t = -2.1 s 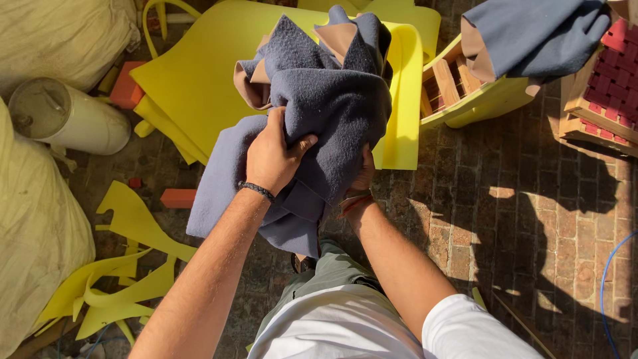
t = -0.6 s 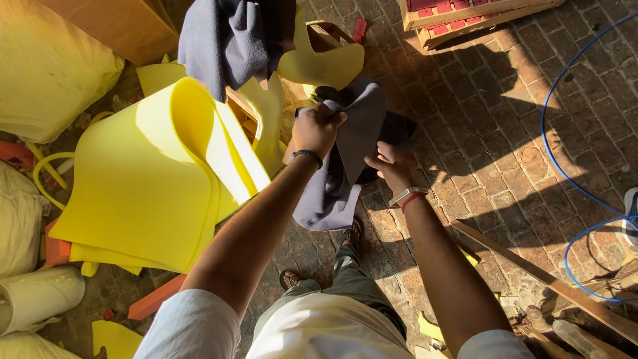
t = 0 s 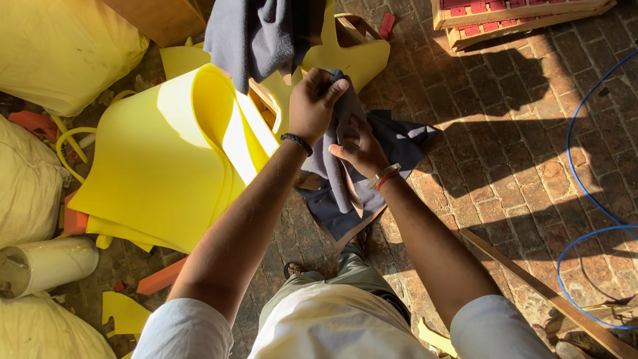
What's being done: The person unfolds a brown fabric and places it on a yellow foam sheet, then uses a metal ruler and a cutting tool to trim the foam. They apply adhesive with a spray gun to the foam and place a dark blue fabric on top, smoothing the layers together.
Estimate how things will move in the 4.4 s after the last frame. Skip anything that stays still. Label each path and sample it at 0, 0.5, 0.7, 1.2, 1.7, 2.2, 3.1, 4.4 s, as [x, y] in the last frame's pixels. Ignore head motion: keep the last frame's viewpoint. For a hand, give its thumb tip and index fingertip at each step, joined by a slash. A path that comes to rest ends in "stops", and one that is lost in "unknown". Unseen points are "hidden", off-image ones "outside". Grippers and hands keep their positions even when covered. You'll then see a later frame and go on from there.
large brown fabric with blue fleece backing: [324, 145] [314, 176] [318, 169] [316, 157] [336, 138] [375, 102] outside outside
small brown fabric piece with blue backing: [349, 150] [401, 119] [446, 105] [444, 140] [380, 182] [330, 216] [330, 216] hidden
left hand: [346, 84]/[332, 89] [323, 129]/[323, 108] [314, 131]/[315, 114] [318, 107]/[325, 99] [328, 64]/[335, 48] [299, 48]/[299, 37] [446, 287]/[454, 273] outside
right hand: [333, 142]/[349, 115] [466, 41]/[458, 40] [514, 4]/[507, 4] [464, 119]/[466, 87] [358, 132]/[365, 125] [495, 74]/[479, 57] outside outside

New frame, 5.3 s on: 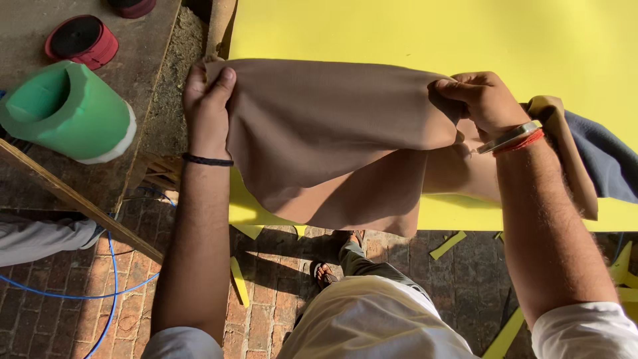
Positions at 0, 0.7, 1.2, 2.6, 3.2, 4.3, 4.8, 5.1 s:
large brown fabric with blue fleece backing: [384, 145] [414, 136] [411, 132] [388, 154] [393, 143] [354, 155] stops
large metal scissors: hidden hidden hidden hidden hidden hidden [207, 51] [169, 79]
left hand: [228, 70]/[225, 61] [284, 191]/[262, 169] [276, 143]/[273, 148] [236, 188]/[232, 190] [237, 197]/[221, 186] [257, 111]/[253, 93] [227, 114]/[218, 105] [190, 127]/[170, 110]
right hand: [442, 86]/[441, 100] [376, 197]/[373, 201] [371, 197]/[364, 201] [380, 222]/[381, 222] [381, 234]/[380, 244] [356, 129]/[368, 98] [361, 129]/[371, 93] [358, 126]/[367, 88]

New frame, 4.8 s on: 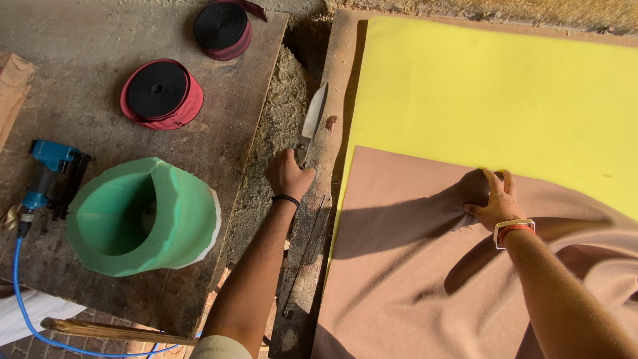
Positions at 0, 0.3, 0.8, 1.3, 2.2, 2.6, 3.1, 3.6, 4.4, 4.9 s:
large brown fabric with blue fleece backing: [469, 264] [469, 264] [468, 281] [462, 284] [493, 277] [504, 277] [519, 274] [516, 280] [550, 259] [586, 270]
large metal scissors: [311, 125] [256, 146] [249, 157] [249, 157] [249, 157] [249, 157] [249, 157] [249, 157] hidden hidden
left hand: [306, 169]/[298, 157] [261, 175]/[241, 155] [364, 168]/[345, 155] [352, 162]/[341, 160] [443, 278]/[445, 237] [438, 292]/[425, 251] [410, 284]/[392, 247] [464, 281]/[448, 241] [534, 325]/[500, 292] [561, 348]/[522, 312]
right hand: [465, 209]/[486, 167] [462, 206]/[483, 160] [464, 194]/[476, 174] [470, 178]/[478, 169] [531, 346]/[549, 342] [578, 340]/[578, 343] outside outside outside outside

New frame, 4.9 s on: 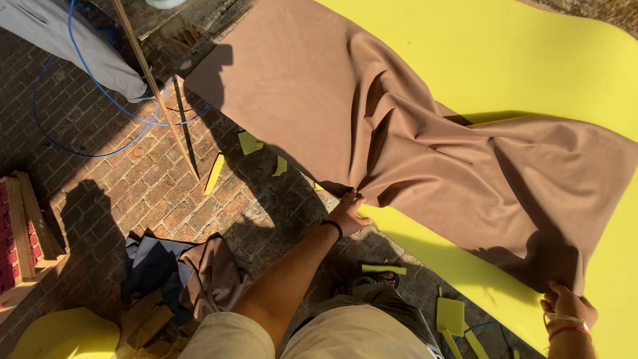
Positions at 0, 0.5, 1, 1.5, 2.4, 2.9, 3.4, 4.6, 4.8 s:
large brown fabric with blue fleece backing: [399, 140] [403, 146] [440, 170] [456, 187] [405, 167] [386, 148] [379, 158] [396, 169] [404, 171]
left hand: [373, 220]/[364, 194] [393, 246]/[390, 244] [454, 265]/[449, 266] [457, 292]/[458, 294] [414, 248]/[404, 239] [371, 167]/[359, 138] [384, 149]/[378, 120] [460, 164]/[466, 135] [451, 158]/[458, 127]
right hand: [549, 276]/[563, 282] [577, 250]/[577, 247] [531, 314]/[531, 308] [515, 322]/[513, 320] [524, 254]/[531, 246] [456, 143]/[461, 136] [469, 135]/[476, 137] [591, 219]/[620, 232] [582, 225]/[593, 225]

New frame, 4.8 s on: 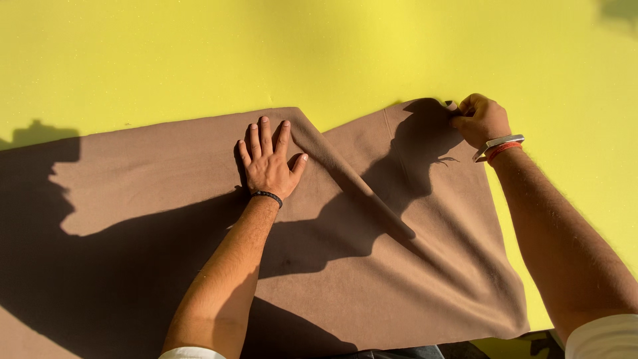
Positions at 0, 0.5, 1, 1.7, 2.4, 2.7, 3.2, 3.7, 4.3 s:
large brown fabric with blue fleece backing: [269, 234] [275, 233] [292, 217] [286, 192] [228, 204] stops
left hand: [305, 157]/[286, 122] [291, 157]/[272, 123] [379, 196]/[360, 155] [363, 214]/[359, 173] [344, 176]/[333, 139] [342, 174]/[331, 136] [333, 186]/[326, 152] [234, 270]/[202, 251] [177, 234]/[149, 210]
right hand: [453, 123]/[461, 113] [498, 95]/[520, 85] [501, 109]/[517, 105] [493, 271]/[503, 281] [395, 175]/[408, 138] [413, 104]/[441, 70] [466, 251]/[509, 231] [257, 228]/[255, 191] [245, 284]/[234, 248]

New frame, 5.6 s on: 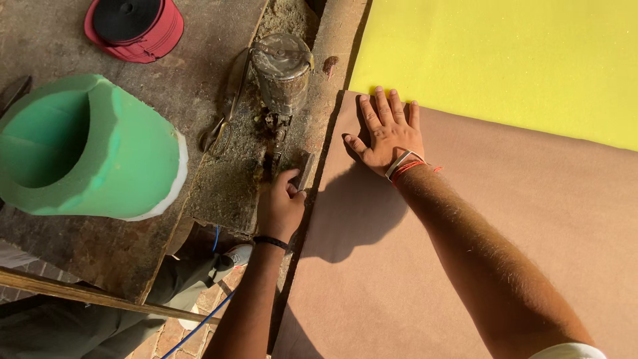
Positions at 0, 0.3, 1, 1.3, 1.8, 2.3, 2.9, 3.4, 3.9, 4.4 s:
long flat metal cutting blade: [302, 172] [311, 167] [406, 110] [391, 104] [397, 112] [421, 120] [439, 123] [543, 139] outside outside
left hand: [301, 193]/[292, 171] [302, 128]/[297, 117] [365, 131]/[338, 99] [359, 132]/[336, 100] [353, 133]/[330, 104] [353, 137]/[331, 106] [335, 128]/[314, 98] [566, 209]/[547, 158] [543, 199]/[532, 152] [627, 234]/[611, 186]
right hand: [346, 137]/[362, 96] [360, 161]/[356, 137] [470, 130]/[468, 125] [456, 117]/[451, 110] [465, 130]/[457, 119] [470, 126]/[461, 118] [508, 141]/[511, 141] [628, 155]/[616, 144] outside outside

